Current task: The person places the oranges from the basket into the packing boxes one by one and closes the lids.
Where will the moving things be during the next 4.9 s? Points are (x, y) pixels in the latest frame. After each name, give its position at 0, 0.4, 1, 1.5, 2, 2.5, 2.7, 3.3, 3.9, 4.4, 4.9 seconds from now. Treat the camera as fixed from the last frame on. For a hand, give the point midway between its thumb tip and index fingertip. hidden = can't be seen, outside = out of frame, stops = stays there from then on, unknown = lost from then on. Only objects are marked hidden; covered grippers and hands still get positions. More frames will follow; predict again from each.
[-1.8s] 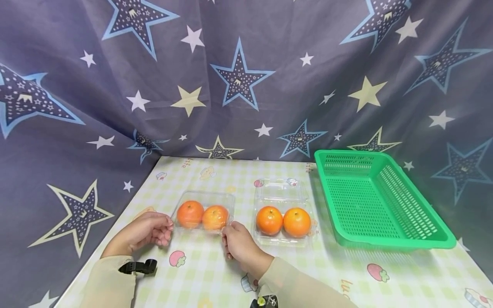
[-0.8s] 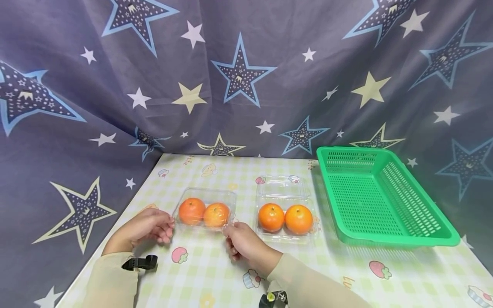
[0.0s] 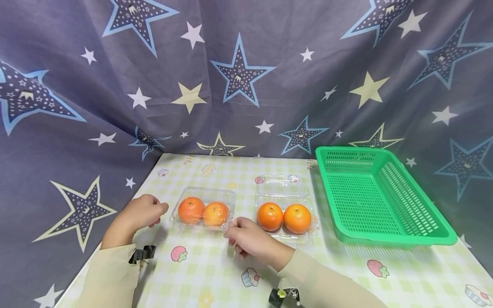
left hand: (159, 211) (162, 200) (188, 183) (204, 179) (227, 172) (251, 173) (252, 175) (252, 182) (255, 186) (255, 185) (251, 181)
right hand: (220, 232) (227, 221) (253, 198) (266, 188) (276, 180) (283, 177) (283, 178) (289, 178) stops

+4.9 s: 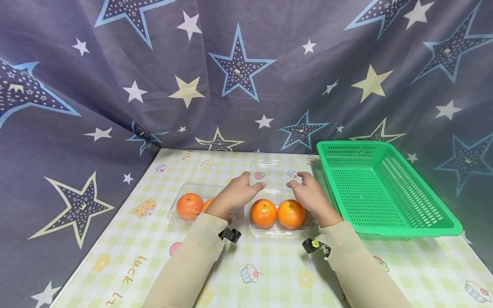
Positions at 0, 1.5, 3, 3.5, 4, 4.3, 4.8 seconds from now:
left hand: (250, 177) (249, 165) (244, 175) (244, 184) (245, 195) (244, 202) (243, 207)
right hand: (288, 176) (296, 164) (304, 173) (307, 184) (303, 196) (303, 204) (301, 211)

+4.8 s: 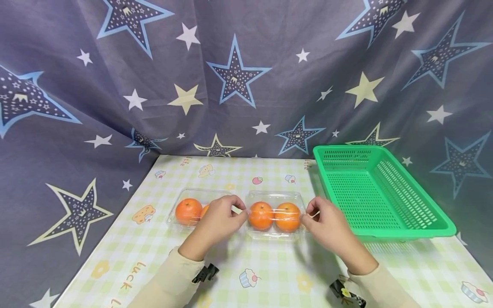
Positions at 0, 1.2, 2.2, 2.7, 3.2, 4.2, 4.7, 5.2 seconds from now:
left hand: (241, 210) (242, 221) (241, 222) (241, 232) stops
right hand: (298, 214) (297, 220) (298, 222) (296, 230) stops

